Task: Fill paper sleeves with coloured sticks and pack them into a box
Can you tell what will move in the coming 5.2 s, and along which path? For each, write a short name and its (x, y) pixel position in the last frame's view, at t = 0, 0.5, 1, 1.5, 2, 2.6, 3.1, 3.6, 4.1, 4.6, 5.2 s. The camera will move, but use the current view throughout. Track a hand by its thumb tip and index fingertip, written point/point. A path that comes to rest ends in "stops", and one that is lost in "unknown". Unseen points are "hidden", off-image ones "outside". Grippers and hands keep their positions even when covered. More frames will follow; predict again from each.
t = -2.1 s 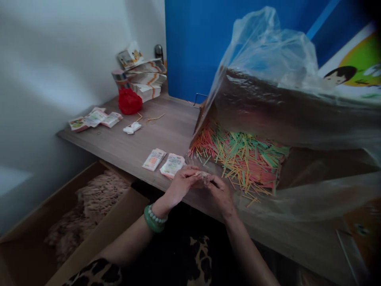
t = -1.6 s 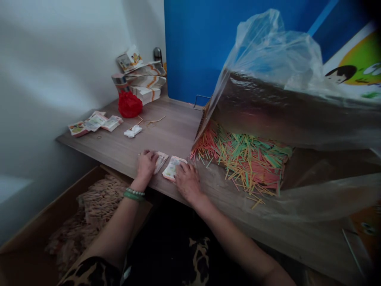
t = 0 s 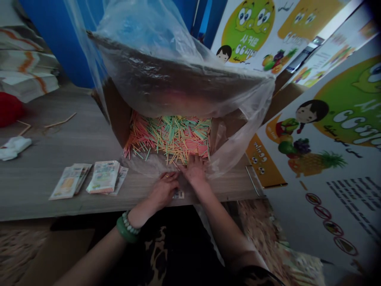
printed paper sleeve: (177, 191) (174, 191) (174, 193) (160, 186) (179, 181) (158, 196) (155, 193) (146, 200) (148, 206) (152, 204) (147, 205)
bunch of coloured sticks: hidden hidden (203, 155) (167, 162) (168, 163) (170, 164) (169, 166) (168, 176) (159, 184) (163, 182) (158, 184)
left hand: (174, 188)/(178, 190) (175, 188)/(179, 189) (173, 185)/(178, 188) (155, 179)/(157, 179) (170, 171)/(172, 170) (158, 182)/(156, 181) (158, 181)/(159, 181) (156, 188)/(152, 194) (159, 193)/(154, 200) (160, 192)/(157, 198) (158, 192)/(157, 196)
right hand: (183, 163)/(190, 156) (192, 158)/(190, 155) (199, 148)/(195, 153) (166, 168)/(162, 166) (164, 167)/(165, 167) (170, 166)/(169, 166) (169, 168)/(167, 166) (169, 166)/(169, 169) (161, 173)/(162, 175) (165, 173)/(167, 175) (161, 177)/(163, 178)

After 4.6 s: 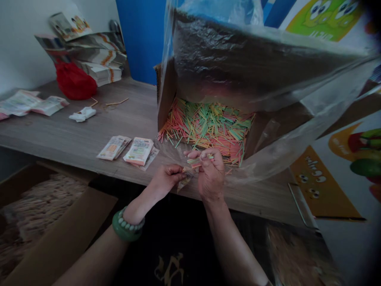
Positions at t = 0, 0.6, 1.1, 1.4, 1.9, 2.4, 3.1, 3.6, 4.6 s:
printed paper sleeve: (185, 177) (183, 177) (191, 156) (194, 158) (192, 153) (178, 162) hidden hidden hidden
printed paper sleeve: (139, 150) (139, 150) (139, 150) (139, 150) (139, 150) (139, 150) (139, 150) (141, 149) (180, 177)
bunch of coloured sticks: (197, 162) (190, 165) (195, 150) hidden hidden hidden hidden hidden hidden
left hand: (187, 176)/(183, 182) (186, 175)/(184, 179) (194, 155)/(195, 158) (199, 151)/(199, 152) (193, 149)/(195, 148) (180, 156)/(183, 160) (106, 136)/(103, 128) (132, 152)/(136, 145) (187, 173)/(186, 176)
right hand: (203, 153)/(203, 156) (195, 157)/(196, 160) (192, 150)/(190, 149) (202, 147)/(200, 147) (195, 155)/(196, 160) (172, 165)/(172, 163) (146, 154)/(147, 157) (144, 151)/(148, 154) (212, 166)/(202, 164)

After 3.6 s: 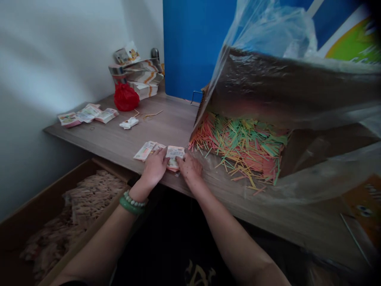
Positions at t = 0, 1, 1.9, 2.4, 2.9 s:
printed paper sleeve: (174, 156) (215, 187) (229, 200) (227, 200) (227, 203)
left hand: (168, 158)/(171, 152) (222, 184)/(219, 187) (230, 192)/(229, 195) stops
right hand: (178, 158)/(179, 161) (245, 180)/(234, 177) (244, 173)/(240, 171) (238, 164)/(233, 162) (232, 164)/(230, 162)

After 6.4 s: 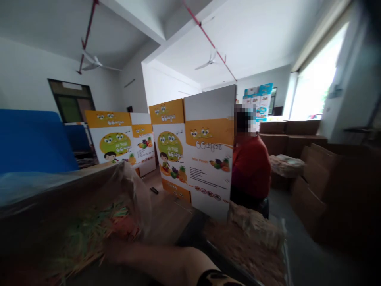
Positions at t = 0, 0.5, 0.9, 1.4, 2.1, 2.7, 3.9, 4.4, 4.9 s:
printed paper sleeve: hidden outside outside (94, 275) outside outside outside outside hidden
bunch of coloured sticks: hidden (105, 261) (86, 279) (89, 279) (93, 280) (86, 276) outside hidden hidden

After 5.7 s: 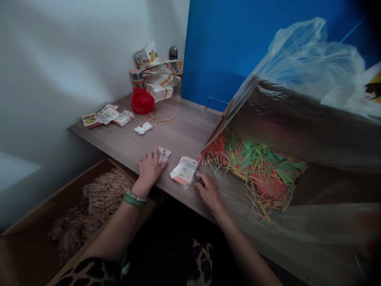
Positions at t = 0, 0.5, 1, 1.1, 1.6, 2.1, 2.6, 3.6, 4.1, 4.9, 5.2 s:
printed paper sleeve: (185, 170) (186, 167) (198, 173) (198, 176) (234, 212) (234, 214) (235, 213) (248, 214) (238, 206) (236, 179) (225, 178)
clear plastic box liner: (298, 126) (298, 126) (298, 126) (298, 126) (298, 126) (314, 126) (315, 125) (317, 131) stops
left hand: (166, 161)/(158, 149) (179, 166)/(176, 161) (191, 174)/(188, 168) (201, 179)/(198, 175) (234, 214)/(235, 218) (231, 212)/(230, 215) (233, 206)/(232, 210) (243, 212)/(246, 216) (243, 207)/(241, 214) (237, 183)/(237, 183) (231, 182)/(226, 173)

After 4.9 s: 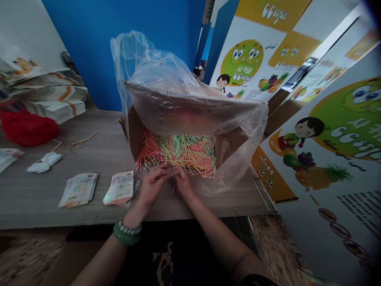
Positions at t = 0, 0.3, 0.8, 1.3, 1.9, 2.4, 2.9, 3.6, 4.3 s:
printed paper sleeve: (166, 173) (157, 176) (160, 177) (157, 177) (159, 182) (162, 186) (163, 189) (156, 185) (100, 182)
bunch of coloured sticks: (174, 180) (173, 177) (169, 176) (170, 180) (171, 165) (165, 168) (161, 175) hidden hidden
left hand: (169, 175)/(170, 175) (163, 177)/(159, 171) (163, 173)/(165, 175) (159, 179)/(156, 184) (160, 183)/(153, 191) (165, 186)/(157, 193) (168, 185)/(162, 191) (156, 175)/(164, 178) (101, 177)/(107, 180)
right hand: (172, 174)/(169, 173) (171, 175)/(171, 171) (168, 175)/(165, 176) (166, 177)/(165, 178) (174, 153)/(174, 157) (169, 158)/(168, 161) (165, 167)/(163, 168) (159, 174)/(156, 170) (145, 190)/(146, 191)

